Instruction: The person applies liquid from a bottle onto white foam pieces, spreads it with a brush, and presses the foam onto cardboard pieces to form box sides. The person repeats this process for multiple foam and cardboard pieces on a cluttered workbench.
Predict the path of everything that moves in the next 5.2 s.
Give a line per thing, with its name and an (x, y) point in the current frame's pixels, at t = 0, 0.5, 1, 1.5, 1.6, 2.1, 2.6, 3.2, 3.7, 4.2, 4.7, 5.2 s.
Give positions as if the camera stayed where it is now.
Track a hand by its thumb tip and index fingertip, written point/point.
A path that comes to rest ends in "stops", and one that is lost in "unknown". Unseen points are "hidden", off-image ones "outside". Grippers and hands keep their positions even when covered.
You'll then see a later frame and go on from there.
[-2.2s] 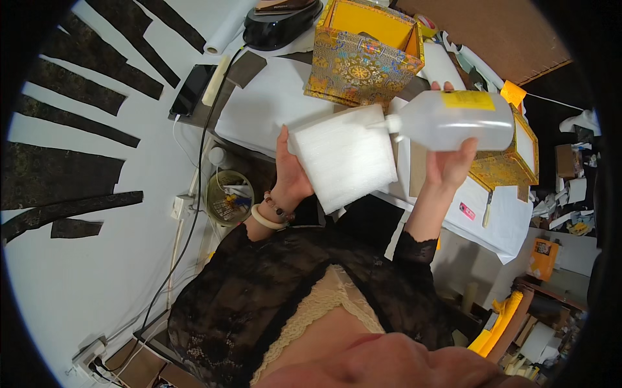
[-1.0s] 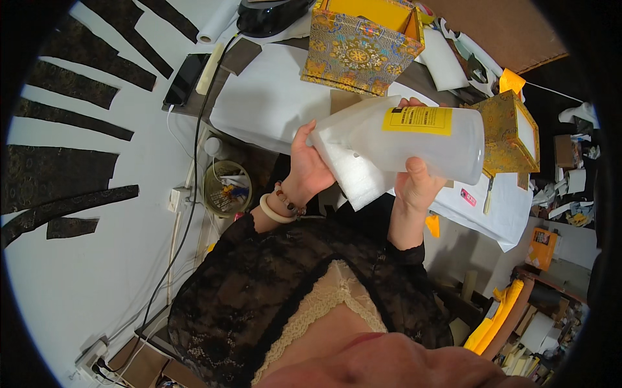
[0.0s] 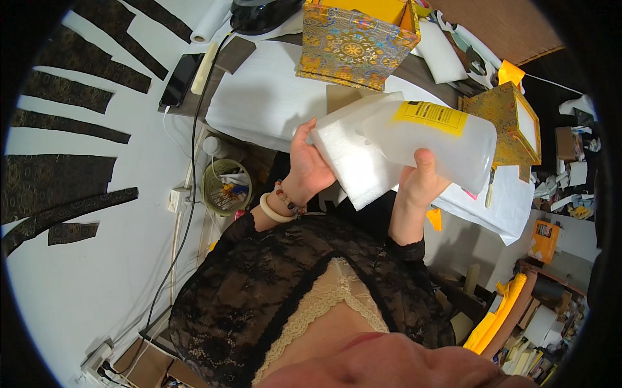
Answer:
translucent squeeze bottle with yellow label: (430, 139) (462, 132) (468, 131) (430, 156) (443, 154) (468, 148) (463, 155) (452, 169) (481, 141) (480, 160) (446, 172) (451, 168)
white foam block: (355, 151) (369, 150) (367, 150) (362, 147) (361, 147) (366, 147) (364, 146) (361, 141) (369, 148) (360, 134) stops
right hand: (424, 152)/(445, 120) (461, 129)/(490, 124) (467, 127)/(493, 123) (417, 170)/(449, 135) (428, 163)/(458, 137) (465, 150)/(487, 138) (458, 157)/(480, 146) (447, 175)/(470, 154) (479, 137)/(504, 135) (480, 159)/(504, 153) (437, 184)/(467, 149) (446, 179)/(474, 151)

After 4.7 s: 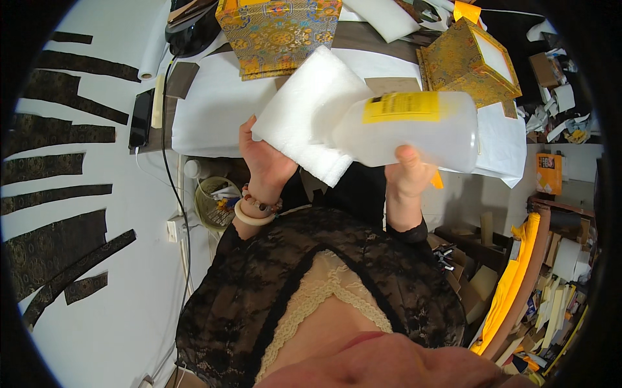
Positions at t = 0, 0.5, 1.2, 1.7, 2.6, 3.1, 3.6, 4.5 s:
translucent squeeze bottle with yellow label: (408, 130) (413, 124) (406, 140) (418, 138) (448, 120) (426, 149) (436, 138) (377, 36)
white foam block: (311, 114) (311, 114) (310, 109) (309, 111) (310, 110) (306, 109) (304, 108) (263, 104)
left hand: (250, 116)/(287, 97) (251, 119)/(284, 98) (245, 116)/(280, 95) (244, 118)/(276, 97) (242, 119)/(272, 98) (242, 117)/(269, 95) (237, 119)/(266, 97) (212, 133)/(228, 110)
right hand: (399, 146)/(427, 99) (407, 138)/(436, 99) (398, 159)/(427, 107) (413, 152)/(437, 116) (446, 120)/(471, 105) (420, 162)/(443, 127) (428, 150)/(457, 118) (385, 34)/(375, 22)

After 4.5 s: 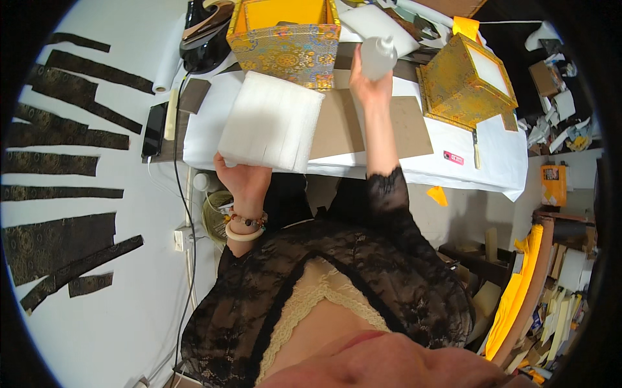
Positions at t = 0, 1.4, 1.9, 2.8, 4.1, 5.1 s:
translucent squeeze bottle with yellow label: (377, 58) (371, 42) stops
white foam block: (271, 122) (277, 127) (309, 100) (481, 116) (443, 96) (434, 93)
brown cardboard sheet: (335, 124) (335, 124) (321, 101) (279, 39) outside outside
left hand: (222, 148)/(238, 126) (235, 183)/(258, 156) (304, 163)/(284, 111) (205, 51)/(205, 49) outside outside
right hand: (386, 55)/(377, 44) (277, 189)/(262, 193) (343, 132)/(350, 126) (477, 150)/(484, 136) (449, 133)/(461, 119) (442, 130)/(453, 114)

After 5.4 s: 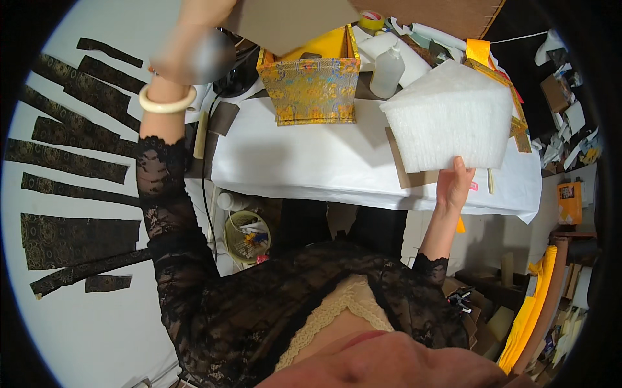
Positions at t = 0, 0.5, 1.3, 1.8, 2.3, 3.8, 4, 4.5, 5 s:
white foam block: (448, 120) (446, 120) (436, 122) (428, 121) (422, 120) (478, 144) (454, 136) (410, 140) (369, 163)
brown cardboard sheet: (294, 17) (308, 29) (315, 39) (314, 38) (308, 27) (298, 176) (327, 177) (349, 192) (303, 182)
left hand: outside outside (324, 18)/(320, 14) (317, 2)/outside outside (270, 141)/(276, 145) (315, 142)/(326, 139) (334, 231)/(348, 196) (304, 180)/(306, 159)
right hand: (456, 156)/(467, 139) (453, 157)/(465, 140) (445, 157)/(457, 141) (438, 155)/(449, 139) (434, 155)/(446, 136) (477, 179)/(488, 164) (463, 171)/(474, 153) (425, 166)/(436, 147) (393, 174)/(401, 147)

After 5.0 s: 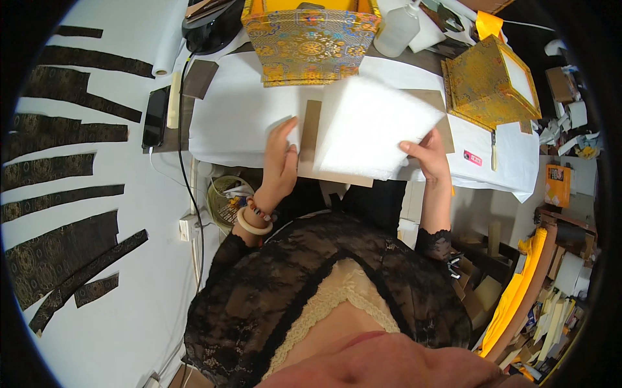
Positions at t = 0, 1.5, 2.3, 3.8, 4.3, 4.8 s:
white foam block: (372, 128) (352, 125) (344, 139) (339, 146) stops
brown cardboard sheet: (311, 141) (311, 141) (311, 141) (347, 186) (340, 186) (341, 186)
left hand: (298, 147)/(300, 123) (319, 163)/(308, 144) (327, 156)/(298, 116) (324, 182)/(284, 107) (326, 180)/(285, 109) (327, 178)/(291, 112)
right hand: (401, 143)/(408, 112) (382, 136)/(390, 109) (372, 144)/(376, 116) (369, 185)/(398, 111) (364, 182)/(382, 114) (367, 178)/(382, 110)

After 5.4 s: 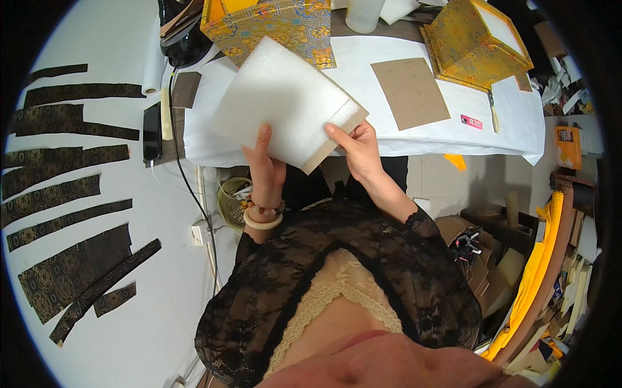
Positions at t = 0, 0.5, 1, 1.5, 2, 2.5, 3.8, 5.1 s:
white foam block: (284, 103) (298, 127) (297, 114) (294, 115) (297, 115) (294, 115) (287, 111) (289, 113)
brown cardboard sheet: (332, 144) (360, 130) (341, 98) (350, 132) stops
left hand: (268, 125)/(257, 109) (218, 147)/(241, 116) (276, 110)/(273, 93) (283, 112)/(273, 98) (283, 113)/(272, 96) (284, 115)/(272, 96) (289, 109)/(273, 90) (271, 100)/(259, 78)
right hand: (329, 126)/(333, 108) (343, 113)/(341, 104) (331, 106)/(342, 81) (325, 115)/(324, 87) (340, 133)/(327, 77) (340, 139)/(323, 80) (292, 108)/(299, 71) (286, 124)/(289, 77)

